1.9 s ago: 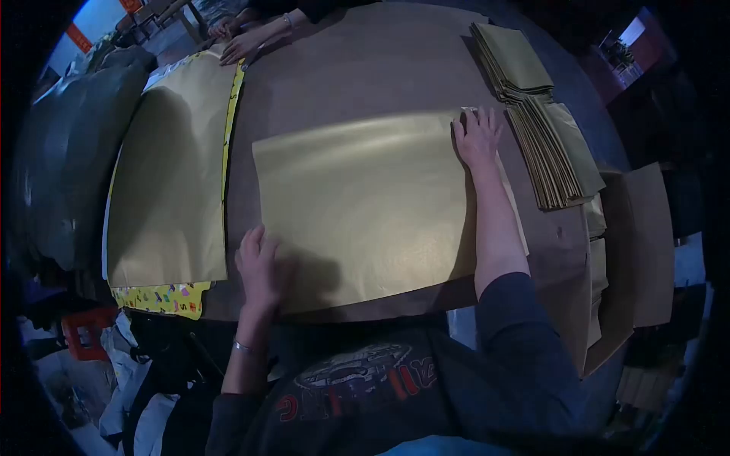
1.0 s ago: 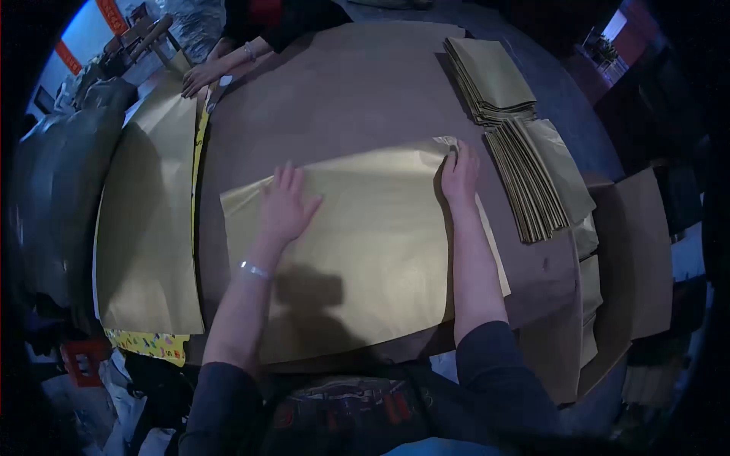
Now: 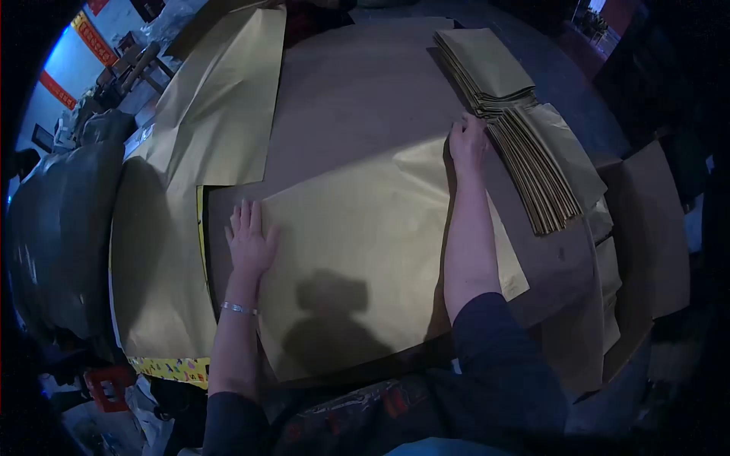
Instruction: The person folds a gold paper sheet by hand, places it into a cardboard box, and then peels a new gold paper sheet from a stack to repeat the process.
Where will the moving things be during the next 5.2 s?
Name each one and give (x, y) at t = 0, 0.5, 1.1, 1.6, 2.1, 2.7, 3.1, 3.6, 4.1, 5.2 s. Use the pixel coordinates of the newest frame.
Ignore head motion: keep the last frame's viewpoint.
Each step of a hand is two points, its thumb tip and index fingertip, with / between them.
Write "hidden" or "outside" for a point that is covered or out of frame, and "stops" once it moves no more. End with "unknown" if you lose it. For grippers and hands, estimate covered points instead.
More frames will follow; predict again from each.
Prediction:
gold paper sheet: (382, 260) (383, 257) (365, 258) (352, 257) (350, 268) (331, 296) (331, 305) (295, 311) (327, 354) (323, 287)
left hand: (278, 225)/(254, 201) (277, 227)/(254, 203) (275, 225)/(253, 201) (413, 194)/(398, 167) (263, 220)/(243, 202) (262, 213)/(247, 201) (255, 243)/(253, 244) (228, 289)/(239, 290) (253, 368)/(237, 347) (277, 355)/(253, 349)
right hand: (455, 120)/(463, 112) (290, 252)/(287, 212) (423, 152)/(439, 127) (429, 153)/(441, 128) (426, 150)/(442, 137) (273, 397)/(240, 373) (322, 390)/(290, 347) (347, 371)/(333, 352) (431, 361)/(417, 351) (427, 252)/(442, 250)

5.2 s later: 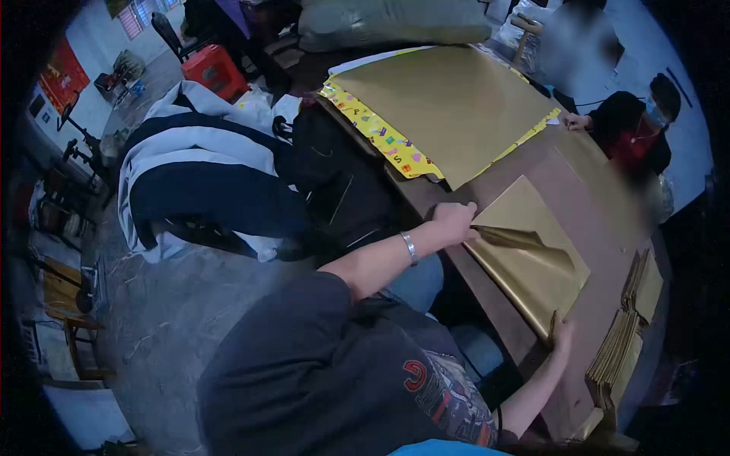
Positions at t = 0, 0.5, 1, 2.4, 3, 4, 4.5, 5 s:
gold paper sheet: (527, 253) (532, 254) (538, 254) (534, 265) stops
left hand: (475, 237)/(468, 216) (503, 207)/(501, 193) (512, 184)/(506, 180) (469, 245)/(476, 230) (464, 244)/(477, 231) (471, 242)/(481, 231) (518, 243)/(529, 223) (519, 235)/(525, 209)
right hand: (556, 312)/(554, 323) (556, 314)/(554, 327) (559, 317)/(554, 329) (565, 324)/(559, 333) stops

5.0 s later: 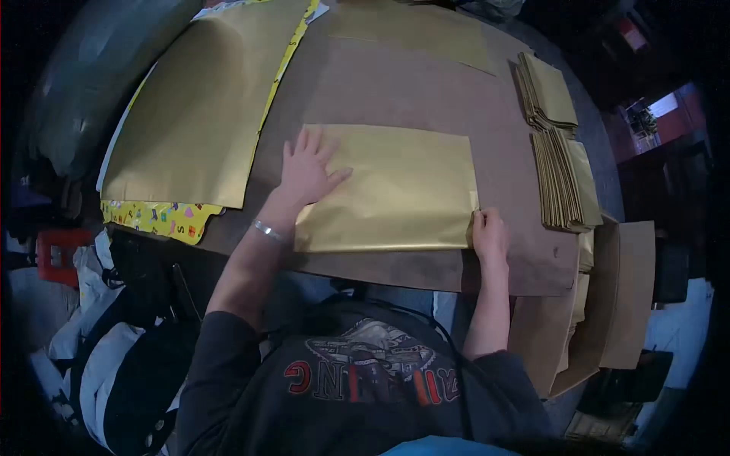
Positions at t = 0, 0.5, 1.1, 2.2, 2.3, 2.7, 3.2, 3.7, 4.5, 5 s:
gold paper sheet: (388, 188) (400, 192) (386, 192) (380, 196) stops
left hand: (347, 173)/(333, 139) (346, 172)/(333, 137) (345, 172)/(333, 138) (336, 166)/(331, 140) (335, 163)/(332, 140) (420, 240)/(422, 210) (273, 226)/(272, 224) (292, 245)/(298, 256) (332, 246)/(324, 211) (305, 258)/(312, 249)
right hand: (478, 212)/(481, 218) (365, 190)/(378, 158) (449, 207)/(464, 185) (403, 241)/(420, 206) (435, 234)/(455, 207) stops

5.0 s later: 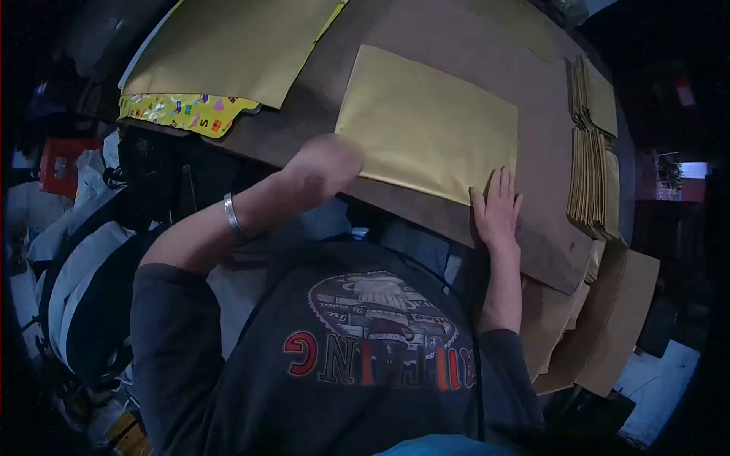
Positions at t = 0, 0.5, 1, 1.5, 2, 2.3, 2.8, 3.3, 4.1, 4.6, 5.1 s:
gold paper sheet: (429, 125) (431, 136) (417, 184) (418, 186) (428, 195) (426, 196) (427, 195) (443, 150) (438, 148) (433, 147) (433, 145)
left hand: (338, 173)/(348, 165) (358, 147)/(378, 135) (328, 259)/(350, 246) (334, 202)/(354, 191) (351, 194)/(362, 185) (347, 194)/(363, 187) (353, 191)/(360, 183) (378, 150)/(374, 125) (372, 152)/(375, 131) (447, 165)/(456, 137) (449, 158)/(454, 125)
right hand: (474, 190)/(499, 170) (435, 193)/(430, 167) (466, 211)/(465, 188) (463, 230)/(461, 211) (473, 236)/(477, 219) (477, 230)/(484, 207) (473, 236)/(476, 221) (490, 203)/(500, 191) (490, 191)/(490, 188) (489, 188)/(489, 187) (491, 165)/(499, 154)

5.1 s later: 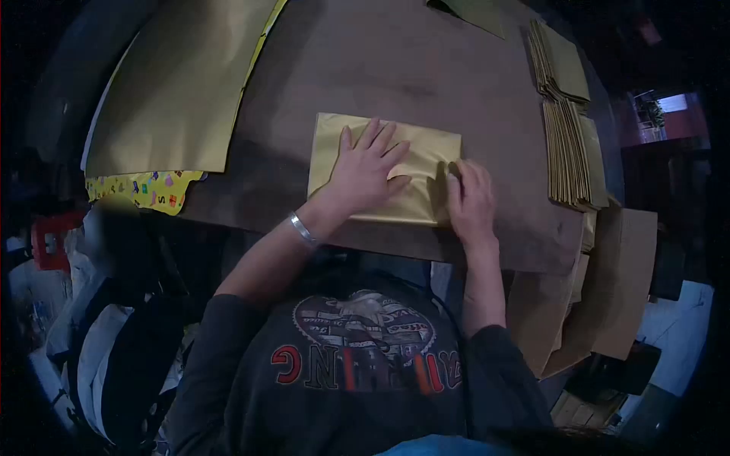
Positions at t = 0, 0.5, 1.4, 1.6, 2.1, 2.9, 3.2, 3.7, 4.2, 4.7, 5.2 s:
left hand: (405, 179)/(404, 142) (391, 168)/(382, 127) (402, 137)/(396, 120) (403, 134)/(395, 122) (438, 186)/(443, 167) (456, 213)/(453, 171) (457, 226)/(454, 164) (422, 218)/(422, 177) (351, 200)/(352, 164) (360, 203)/(357, 164) (359, 202)/(353, 164)
right hand: (451, 177)/(458, 162) (436, 158)/(448, 130) (474, 147)/(473, 133) (475, 149)/(469, 138) (443, 160)/(442, 142) (450, 156)/(443, 142) (451, 154)/(444, 140) (449, 155)/(443, 142) (321, 206)/(343, 148) (406, 195)/(439, 153) (433, 202)/(456, 163)

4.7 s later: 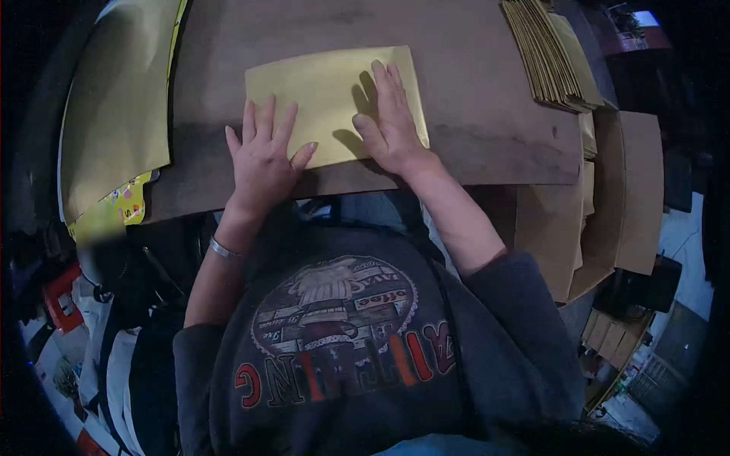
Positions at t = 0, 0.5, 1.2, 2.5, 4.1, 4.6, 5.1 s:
gold paper sheet: (335, 111) (331, 110) (332, 106) (324, 107) (581, 52) (579, 54) (570, 45)
left hand: (309, 146)/(292, 106) (307, 146)/(289, 107) (306, 146)/(290, 109) (266, 188)/(272, 172) unknown
right hand: (351, 121)/(379, 66) (388, 121)/(404, 72) (388, 86)/(406, 52) (367, 155)/(373, 94) (576, 69)/(579, 76) (573, 82)/(576, 79) (577, 84)/(579, 82)

